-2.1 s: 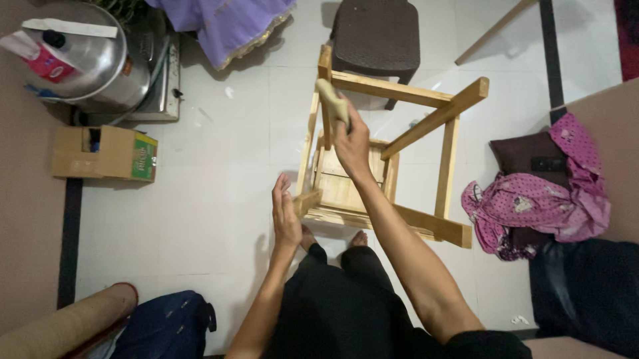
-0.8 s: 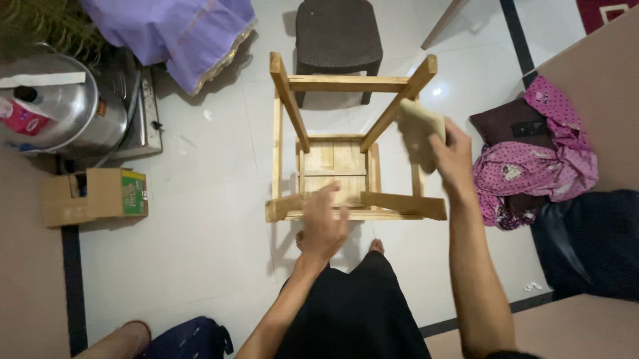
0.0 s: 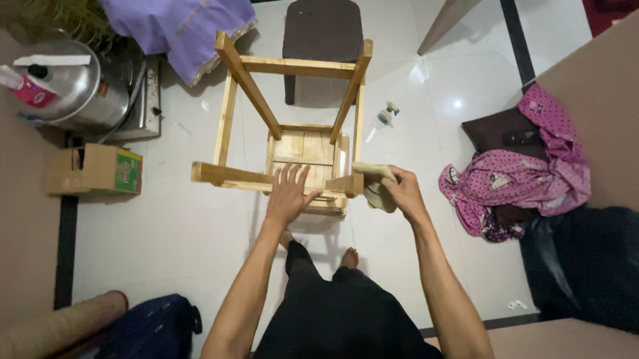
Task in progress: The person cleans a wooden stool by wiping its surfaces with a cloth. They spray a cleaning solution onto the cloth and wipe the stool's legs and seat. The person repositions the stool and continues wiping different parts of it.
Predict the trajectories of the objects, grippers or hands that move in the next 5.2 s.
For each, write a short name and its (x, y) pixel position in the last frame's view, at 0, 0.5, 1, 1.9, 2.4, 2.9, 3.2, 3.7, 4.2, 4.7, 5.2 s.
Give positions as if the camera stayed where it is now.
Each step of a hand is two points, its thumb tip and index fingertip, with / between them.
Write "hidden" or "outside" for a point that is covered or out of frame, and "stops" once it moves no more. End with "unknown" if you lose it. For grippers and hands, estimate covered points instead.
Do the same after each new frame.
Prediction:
wooden stool: (298, 135) (296, 132) (294, 105) (299, 170) (300, 184) (313, 204) stops
yellow cloth: (375, 185) (353, 176) (336, 222) (346, 222) (281, 240) (292, 288) (308, 309) (408, 358) (476, 293) (483, 186) (466, 148)
left hand: (321, 192)/(306, 166) (316, 182)/(302, 156) (310, 159)/(296, 139) (263, 230)/(272, 219) (271, 252)/(274, 239) (291, 258)/(300, 245) (291, 269)/(319, 274) (381, 307)/(421, 321) (449, 251)/(486, 275) (463, 163)/(486, 170) (445, 136)/(460, 136)
right hand: (383, 179)/(374, 167) (359, 200)/(348, 179) (345, 217)/(347, 194) (324, 231)/(341, 213) (281, 255)/(290, 234) (293, 286)/(295, 270) (313, 303)/(312, 289) (420, 347)/(427, 329) (547, 303)/(541, 288) (519, 185)/(505, 185) (479, 148)/(471, 152)

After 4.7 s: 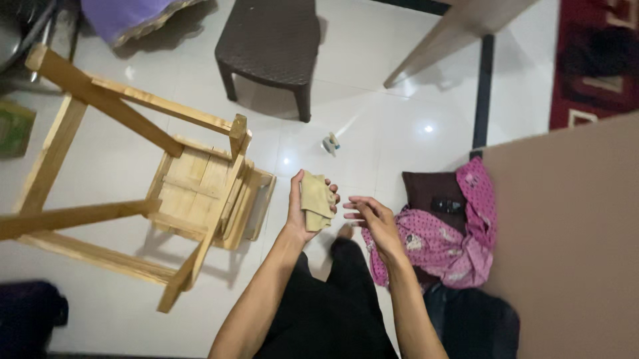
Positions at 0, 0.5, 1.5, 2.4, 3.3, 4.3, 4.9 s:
yellow cloth: (316, 200) (335, 147) (301, 134) (313, 102) (299, 85) (278, 87) (287, 62)
spray bottle with teal nozzle: (330, 144) (330, 144) (332, 117) (341, 85) (321, 60) (343, 78) (335, 59)
left hand: (299, 170)/(325, 182) (312, 130)/(334, 131) (283, 128)/(297, 124) (283, 90)/(311, 80) (256, 61)/(296, 53) (232, 72)/(267, 54) (260, 64)/(258, 58)
right hand: (360, 203)/(351, 200) (356, 147)/(349, 151) (331, 117)/(336, 110) (340, 75)/(339, 67) (332, 49)/(294, 40) (321, 69)/(308, 53) (310, 34)/(307, 19)

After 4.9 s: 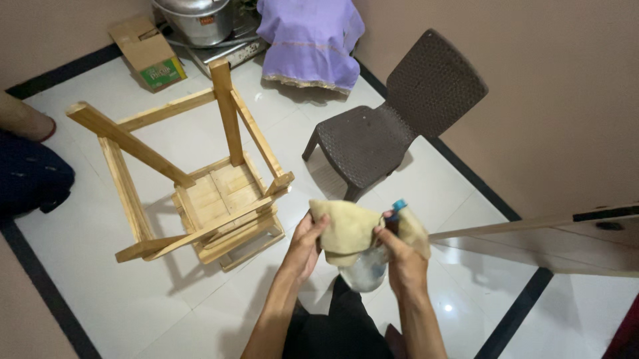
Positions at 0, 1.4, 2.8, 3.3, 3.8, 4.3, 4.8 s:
yellow cloth: (345, 229) (330, 213) (328, 215) (325, 212) (329, 207) (310, 177) (328, 165)
spray bottle with teal nozzle: (384, 254) (367, 267) (380, 263) (374, 267) (376, 262) (382, 191) (374, 161)
left hand: (326, 215)/(330, 204) (324, 235)/(329, 210) (323, 233)/(327, 207) (319, 226)/(325, 206) (324, 220)/(331, 202) (298, 188)/(302, 179) (313, 176)/(319, 168)
right hand: (376, 229)/(383, 217) (344, 226)/(344, 225) (356, 232)/(357, 238) (348, 238)/(349, 242) (349, 230)/(347, 226) (378, 165)/(389, 156) (372, 132)/(378, 130)

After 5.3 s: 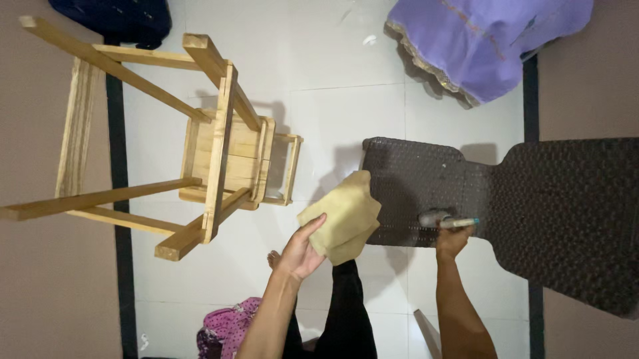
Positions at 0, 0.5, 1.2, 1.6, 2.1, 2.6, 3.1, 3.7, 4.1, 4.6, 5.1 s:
wooden stool: (175, 150) (175, 150) (175, 150) (175, 150) (161, 168) (152, 165) (185, 154) (190, 143) (227, 122) (224, 130) (240, 151)
yellow cloth: (342, 216) (341, 233) (301, 236) (321, 193) (303, 76) (268, 73) (284, 211) (273, 205) (284, 183) (284, 132) (301, 74)
spray bottle with teal nozzle: (441, 219) (431, 237) stops
left hand: (322, 216)/(339, 208) (312, 227)/(336, 216) (261, 246)/(288, 232) (188, 257)/(205, 239) (225, 254)/(232, 256) (206, 249)/(214, 249) (61, 206)/(85, 205) (93, 203)/(84, 181) (179, 176)/(181, 166) (167, 139)/(169, 129) (183, 116)/(184, 115)
right hand: (451, 213)/(470, 211) (376, 239)/(368, 232) (324, 217)/(309, 206) (343, 186)/(330, 174) (282, 61)/(275, 67) (299, 71)/(295, 60) (283, 207)/(295, 205) (270, 225)/(272, 217) (261, 200)/(276, 185) (264, 149)/(286, 131) (291, 83)/(297, 79)

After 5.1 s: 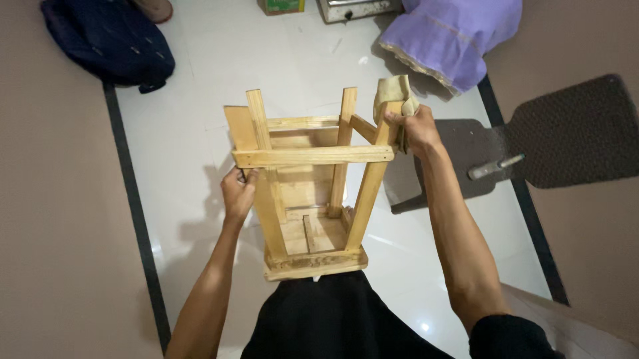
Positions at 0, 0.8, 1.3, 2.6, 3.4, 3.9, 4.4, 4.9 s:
wooden stool: (310, 194) (309, 207) (308, 202) (313, 174) (309, 163) (313, 163) (301, 160) (311, 162)
yellow cloth: (395, 102) (379, 110) (408, 125) (389, 218) (288, 238) (359, 226) (281, 234) (270, 223)
left hand: (254, 170)/(253, 168) (251, 154)/(253, 161) (254, 159)/(248, 156) (260, 264)/(264, 259) (260, 253)/(263, 227) (264, 258)/(261, 248) (247, 246)/(245, 237) (246, 240)/(246, 220)
right hand: (388, 112)/(388, 107) (382, 109)/(379, 113) (415, 125)/(410, 127) (387, 239)/(389, 236) (296, 257)/(297, 254) (357, 234)/(359, 232) (263, 241)/(277, 231) (272, 238)/(262, 242)

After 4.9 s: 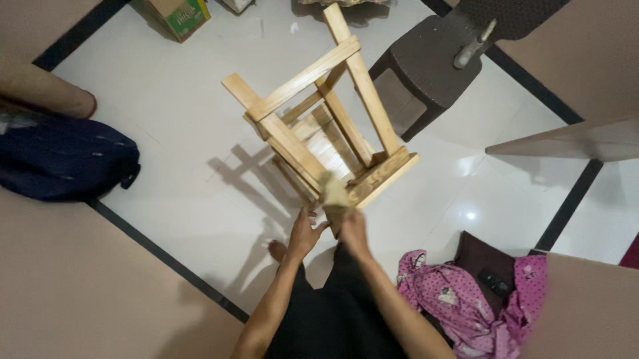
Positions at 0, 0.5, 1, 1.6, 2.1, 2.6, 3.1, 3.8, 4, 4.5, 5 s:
wooden stool: (324, 128) (310, 140) (304, 138) (282, 88) (280, 92) (296, 88) (289, 69) (291, 80) (282, 91) stops
yellow cloth: (334, 197) (346, 194) (325, 212) (260, 140) (305, 90) (306, 61) (236, 108) (220, 110) (220, 108) (199, 110) (231, 155)
left hand: (326, 223)/(313, 209) (247, 195)/(245, 189) (252, 138)/(249, 114) (235, 96)/(250, 91) (222, 107)/(231, 107) (220, 107)/(216, 118) (212, 97)/(211, 108) (199, 80)/(221, 115) (197, 81)/(220, 124) (186, 91)/(199, 91) (234, 138)/(242, 143)
right hand: (347, 207)/(339, 216) (340, 211)/(345, 215) (311, 216)/(329, 211) (241, 146)/(256, 143) (295, 111)/(308, 99) (300, 82)/(307, 58) (232, 133)/(236, 103) (208, 120)/(226, 96) (200, 124)/(222, 104) (200, 109)/(205, 106) (242, 159)/(247, 152)

